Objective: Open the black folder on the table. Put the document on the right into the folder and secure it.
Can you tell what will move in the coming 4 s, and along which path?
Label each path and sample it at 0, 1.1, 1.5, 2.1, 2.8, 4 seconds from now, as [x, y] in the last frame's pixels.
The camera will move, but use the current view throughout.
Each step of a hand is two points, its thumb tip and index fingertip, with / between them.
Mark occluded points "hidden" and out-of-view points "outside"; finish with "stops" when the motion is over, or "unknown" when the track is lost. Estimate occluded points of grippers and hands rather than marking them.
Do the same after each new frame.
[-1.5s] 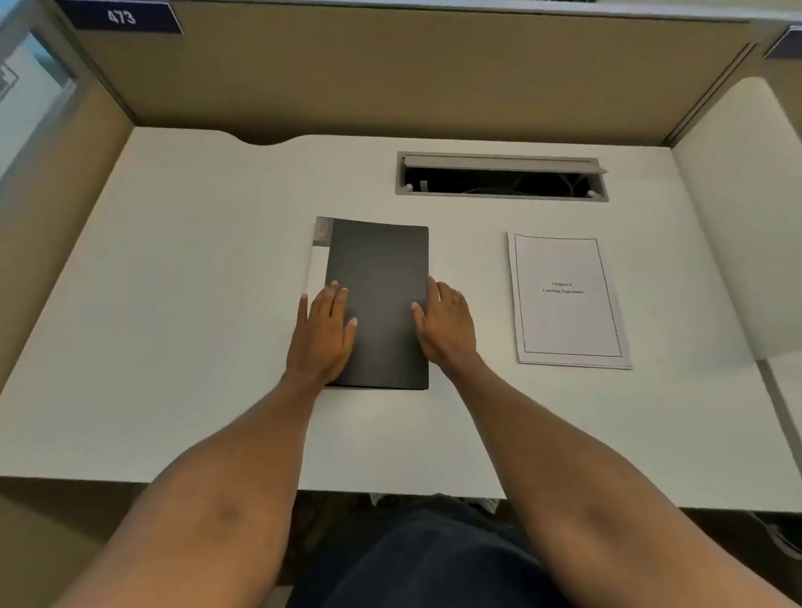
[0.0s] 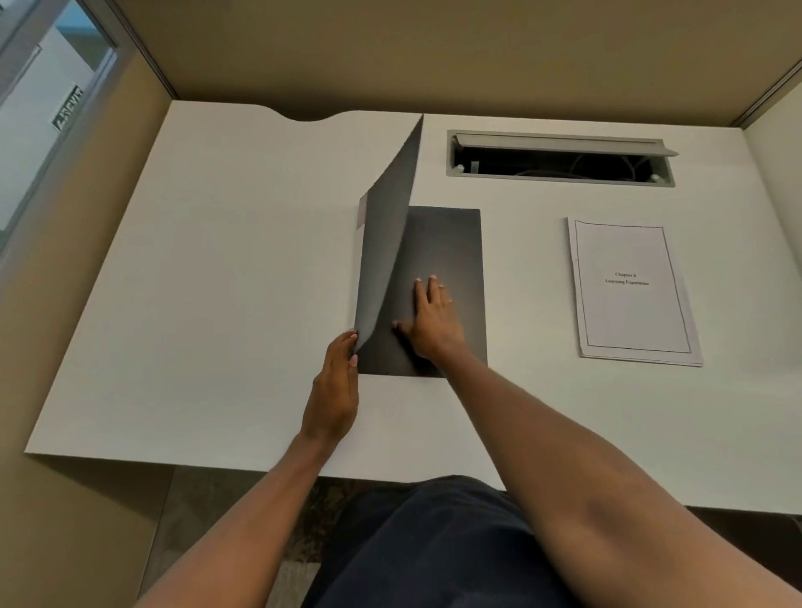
black folder: [407, 278] [384, 285] [398, 282] [395, 289] stops
left hand: [353, 355]/[355, 333] [330, 346]/[273, 327] [389, 324]/[355, 286] [422, 323]/[381, 278] [414, 319]/[382, 279] [422, 321]/[381, 278]
right hand: [395, 320]/[421, 278] [424, 333]/[446, 288] [435, 331]/[458, 287] [440, 334]/[457, 289] [401, 305]/[446, 271] [412, 257]/[408, 251]

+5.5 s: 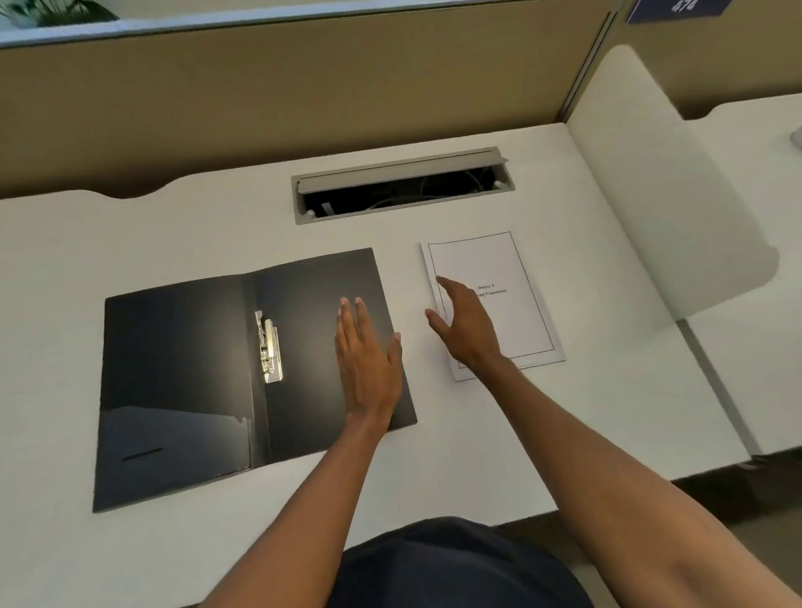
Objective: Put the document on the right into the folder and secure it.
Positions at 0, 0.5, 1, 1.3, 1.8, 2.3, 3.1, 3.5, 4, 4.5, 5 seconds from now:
white printed document: [490, 300] [490, 300] [484, 299] [485, 301] [486, 300] [480, 301] [378, 322] [354, 333] [338, 338] stops
left hand: [395, 332]/[355, 301] [459, 313]/[426, 303] [454, 318]/[439, 317] [453, 309]/[438, 316] [441, 315]/[446, 306] [433, 322]/[429, 314] [301, 340]/[299, 329] [261, 383]/[228, 325] [270, 394]/[243, 335] stops
right hand: [429, 309]/[442, 278] [522, 298]/[537, 274] [526, 306]/[538, 298] [524, 308]/[538, 298] [526, 309]/[540, 297] [529, 293]/[539, 286] [430, 327]/[425, 325] [401, 333]/[397, 328] [385, 336]/[380, 333] [378, 342]/[379, 339] [378, 339]/[382, 335]

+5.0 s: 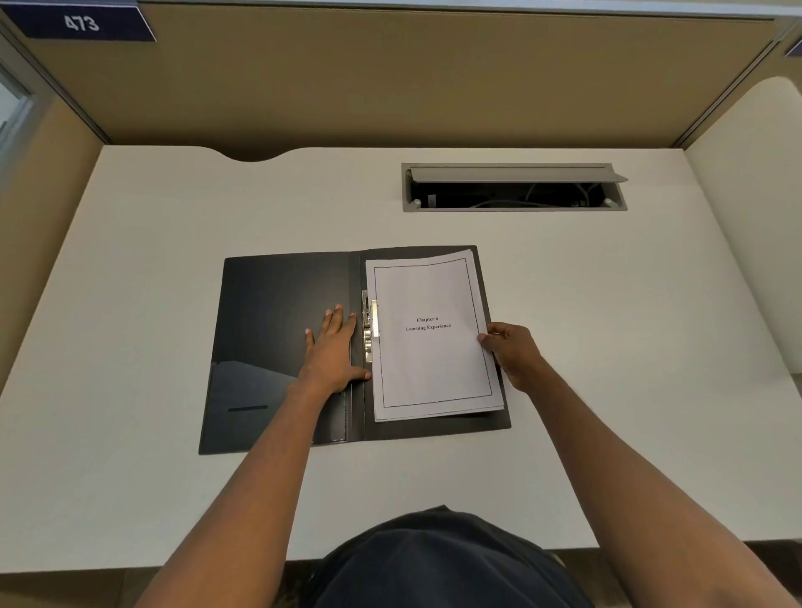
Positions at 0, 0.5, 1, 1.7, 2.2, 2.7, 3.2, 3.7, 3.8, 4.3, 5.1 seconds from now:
left hand: [369, 372]/[349, 312] [352, 314]/[347, 283] [368, 268]/[366, 255] [365, 271]/[365, 274] [369, 274]/[373, 265] [372, 266]/[377, 266] [376, 267]/[373, 262] [373, 267]/[373, 262] [372, 267]/[372, 262] [365, 271]/[368, 269] [366, 268]/[365, 261]
right hand: [481, 338]/[482, 335] [475, 330]/[484, 335] [487, 325]/[487, 329] [487, 275]/[481, 269] [485, 281]/[479, 277] [492, 346]/[484, 348] [464, 414]/[496, 364] [469, 420]/[495, 368] [470, 420]/[496, 367] [475, 413]/[493, 363] [474, 411]/[483, 363]

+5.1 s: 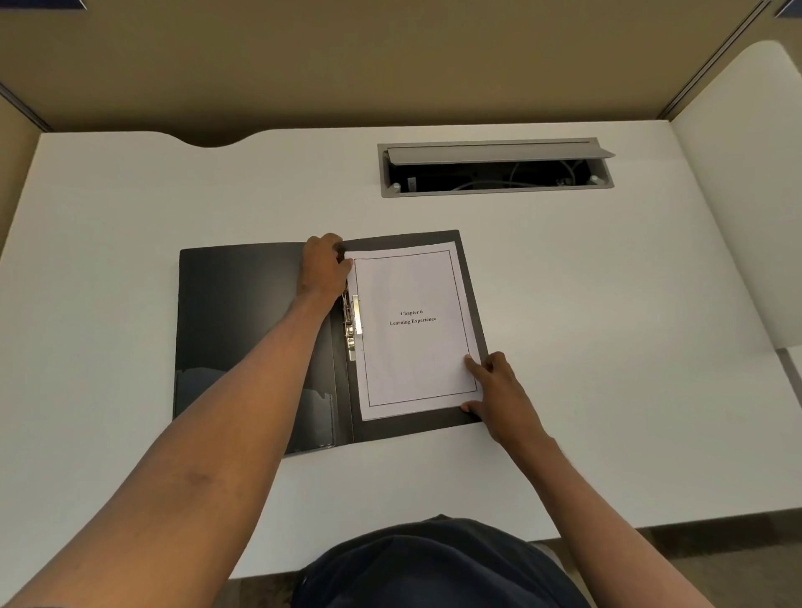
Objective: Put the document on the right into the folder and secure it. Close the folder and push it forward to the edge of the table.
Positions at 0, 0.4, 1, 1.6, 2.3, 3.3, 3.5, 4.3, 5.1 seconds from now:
black folder: [337, 338] [337, 338] [337, 338] [337, 338] [337, 338] [341, 337] [341, 338] [365, 347] [429, 324]
left hand: [345, 261]/[344, 254] [340, 281]/[341, 293] [350, 311]/[349, 313] [349, 351]/[340, 357] [357, 354]/[340, 363] [211, 343]/[177, 346] [186, 338]/[167, 354] [289, 263]/[295, 279] [428, 333]/[413, 298]
right hand: [466, 405]/[472, 355] [467, 404]/[472, 355] [467, 405]/[472, 356] [467, 406]/[472, 357] [467, 407]/[472, 358] [390, 395]/[402, 348] [393, 395]/[402, 352] [365, 331]/[381, 296] [456, 320]/[474, 281]

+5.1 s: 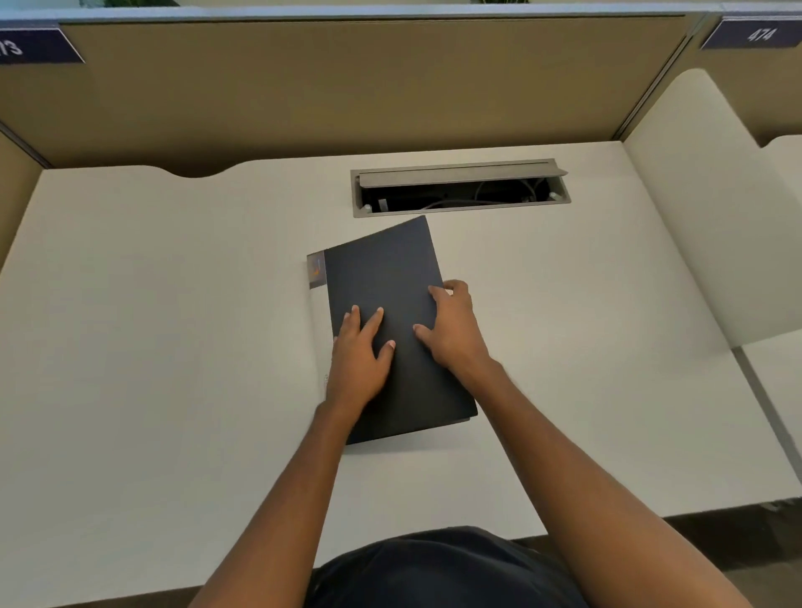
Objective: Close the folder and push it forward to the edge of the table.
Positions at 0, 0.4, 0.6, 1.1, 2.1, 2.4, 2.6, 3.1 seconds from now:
black folder: [391, 331] [390, 339] [390, 339] [384, 344] [345, 318] [296, 274] [280, 244] [283, 228]
left hand: [389, 339]/[375, 307] [401, 351]/[385, 319] [399, 353]/[385, 318] [341, 347]/[310, 329] [285, 318]/[276, 308] [238, 271]/[232, 264] [224, 242]/[217, 238] [231, 226]/[227, 231]
right hand: [414, 325]/[431, 289] [419, 357]/[435, 327] [413, 365]/[427, 325] [405, 375]/[417, 330] [383, 316]/[411, 287] [332, 273]/[356, 249] [315, 242]/[336, 219] [317, 227]/[338, 209]

